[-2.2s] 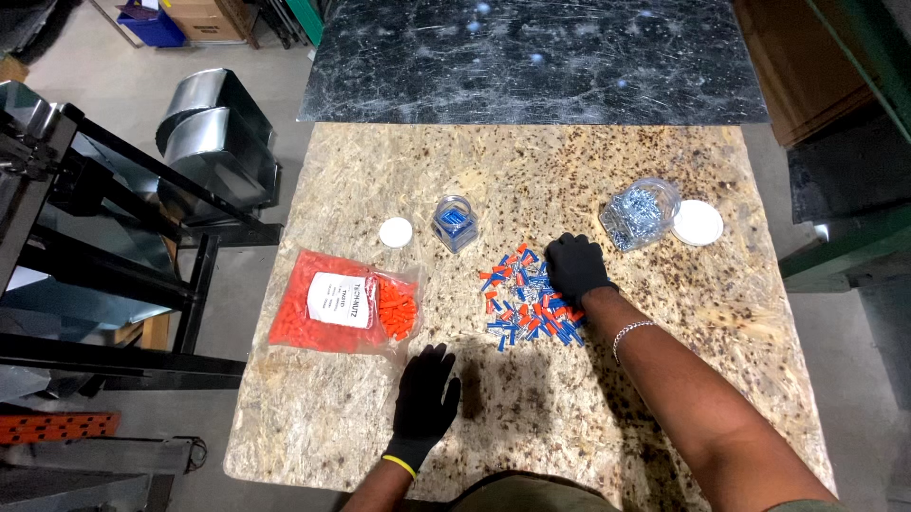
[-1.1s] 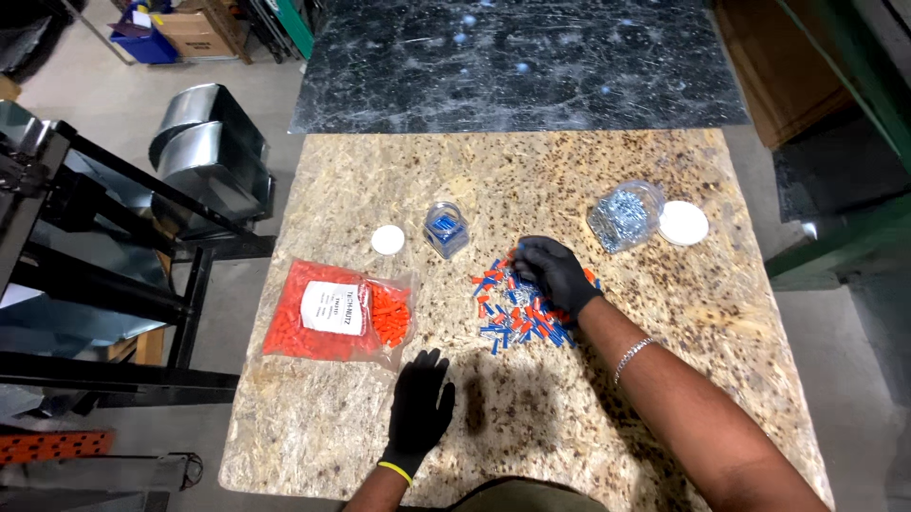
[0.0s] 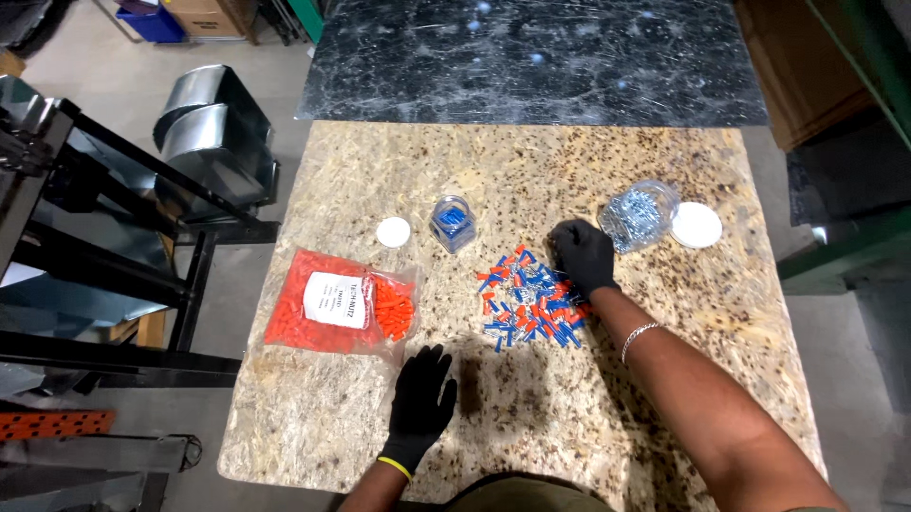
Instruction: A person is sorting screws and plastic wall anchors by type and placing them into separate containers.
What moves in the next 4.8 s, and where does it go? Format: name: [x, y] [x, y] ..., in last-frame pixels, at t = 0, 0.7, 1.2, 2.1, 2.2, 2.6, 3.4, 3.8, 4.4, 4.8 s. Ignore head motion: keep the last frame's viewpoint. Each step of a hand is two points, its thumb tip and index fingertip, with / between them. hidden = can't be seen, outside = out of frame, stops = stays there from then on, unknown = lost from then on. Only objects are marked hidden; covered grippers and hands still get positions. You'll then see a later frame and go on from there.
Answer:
small silver screw: hidden hidden [528, 266] [633, 214] [657, 206] hidden hidden hidden hidden hidden
right hand: [561, 233]/[554, 235] [507, 275]/[511, 264] [532, 263]/[527, 265] [638, 215]/[630, 209] [659, 207]/[656, 200] [641, 223]/[629, 229] [557, 283]/[553, 280] [556, 273]/[555, 272] [531, 265]/[526, 259] [529, 265]/[531, 244]

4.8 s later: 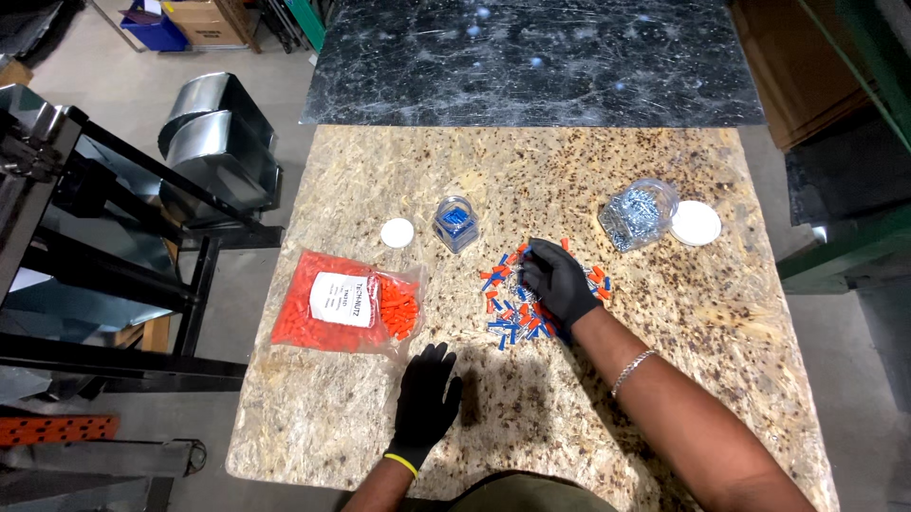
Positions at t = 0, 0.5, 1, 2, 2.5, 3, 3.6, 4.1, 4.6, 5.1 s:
blue plastic wall anchor: [524, 250] [459, 202] hidden hidden hidden hidden hidden hidden hidden hidden
small silver screw: hidden hidden hidden hidden [559, 263] [553, 266] [553, 270] [552, 259] [655, 188] hidden
right hand: [530, 265]/[531, 244] [465, 202]/[464, 192] [557, 218]/[556, 211] [562, 268]/[564, 259] [557, 265]/[557, 269] [555, 266]/[553, 269] [554, 275]/[552, 266] [555, 262]/[552, 255] [665, 189]/[662, 179] [572, 252]/[564, 259]

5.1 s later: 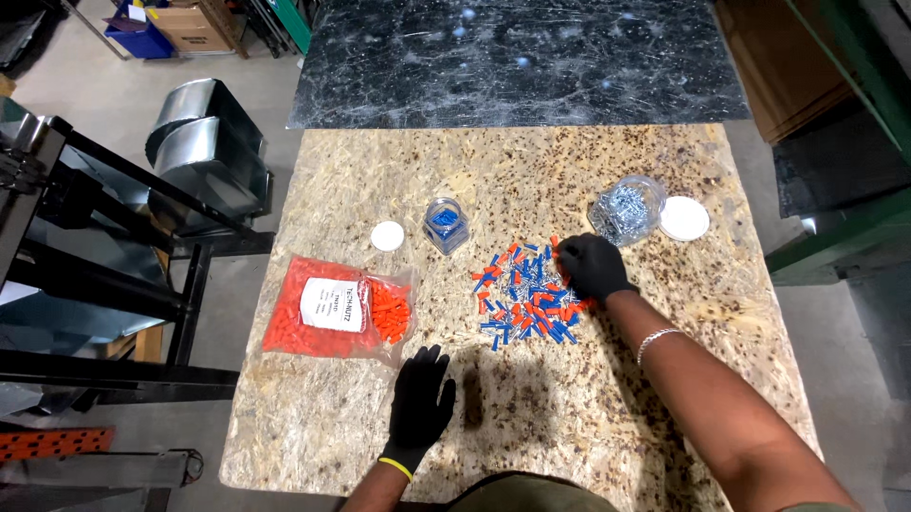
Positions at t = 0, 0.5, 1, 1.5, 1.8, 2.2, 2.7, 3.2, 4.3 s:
small silver screw: hidden hidden [542, 250] [523, 249] [505, 224] [464, 202] [476, 204] [541, 193] hidden
right hand: [562, 251]/[555, 258] [546, 259]/[539, 255] [549, 250]/[549, 260] [529, 247]/[530, 253] [494, 225]/[493, 229] [455, 208]/[454, 206] [465, 204]/[469, 211] [536, 199]/[532, 190] [547, 265]/[537, 257]

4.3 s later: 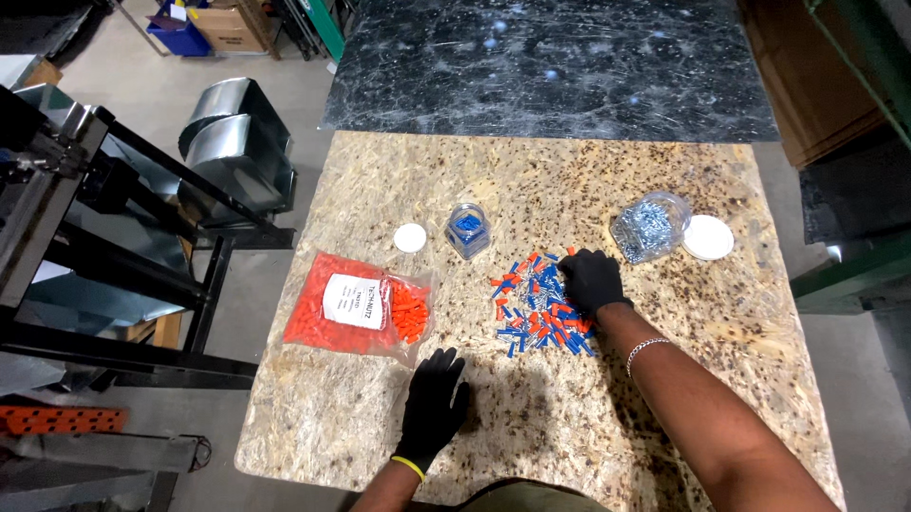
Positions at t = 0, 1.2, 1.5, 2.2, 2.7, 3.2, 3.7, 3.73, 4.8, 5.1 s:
blue plastic wall anchor: hidden [512, 235] [469, 211] hidden hidden hidden hidden hidden hidden hidden
right hand: [569, 276]/[558, 268] [518, 235]/[517, 237] [480, 213]/[474, 208] [607, 264]/[599, 265] [586, 285]/[580, 284] [563, 284]/[562, 283] [580, 278]/[575, 280] [585, 272]/[579, 274] [584, 253]/[582, 263] [560, 278]/[556, 273]

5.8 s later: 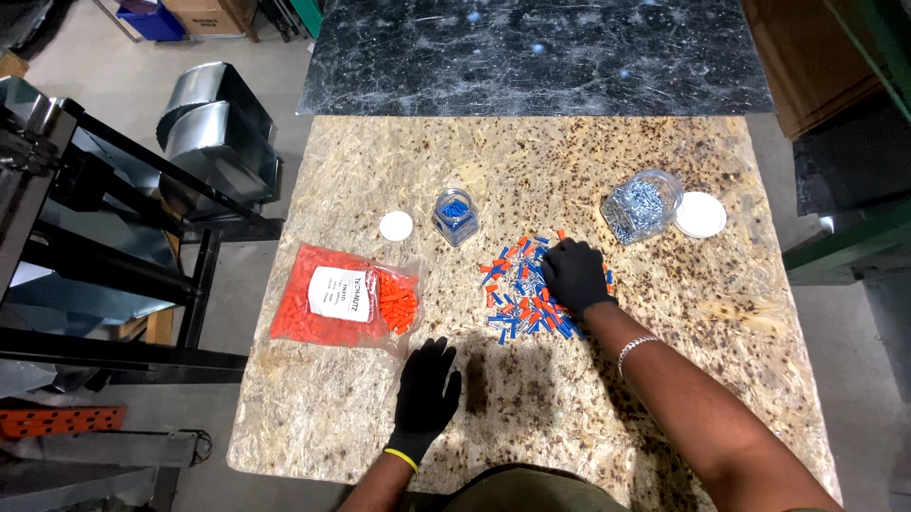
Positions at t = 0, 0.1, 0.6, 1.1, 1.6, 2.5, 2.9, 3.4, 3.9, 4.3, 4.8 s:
small silver screw: hidden hidden [559, 270] [673, 191] hidden hidden hidden hidden hidden hidden hidden
blue plastic wall anchor: hidden hidden hidden hidden hidden hidden [558, 241] [500, 216] hidden hidden hidden
right hand: [543, 261]/[551, 266] [544, 259]/[547, 272] [565, 261]/[559, 260] [672, 190]/[670, 190] [559, 259]/[556, 271] [544, 242]/[551, 247] [568, 238]/[552, 243] [505, 220]/[513, 225] [476, 184]/[473, 176] [583, 219]/[589, 237] [591, 268]/[587, 263]

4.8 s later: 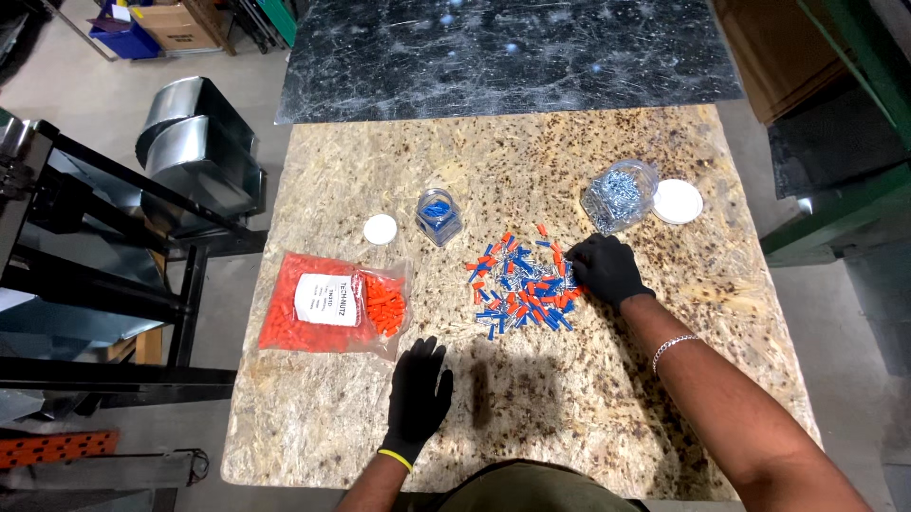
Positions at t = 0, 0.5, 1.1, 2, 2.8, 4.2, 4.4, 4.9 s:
orange plastic connector: [557, 252] [554, 252] [550, 251] [383, 293] hidden hidden hidden hidden
orange plastic connector: [542, 230] [542, 230] [542, 230] [542, 230] [542, 230] [538, 229] [510, 236] [392, 282]
right hand: [574, 259]/[570, 255] [558, 261]/[545, 260] [547, 256]/[546, 252] [391, 299]/[387, 292] [553, 224]/[553, 231] [543, 228]/[536, 226] [511, 243]/[512, 234] [397, 286]/[392, 279]

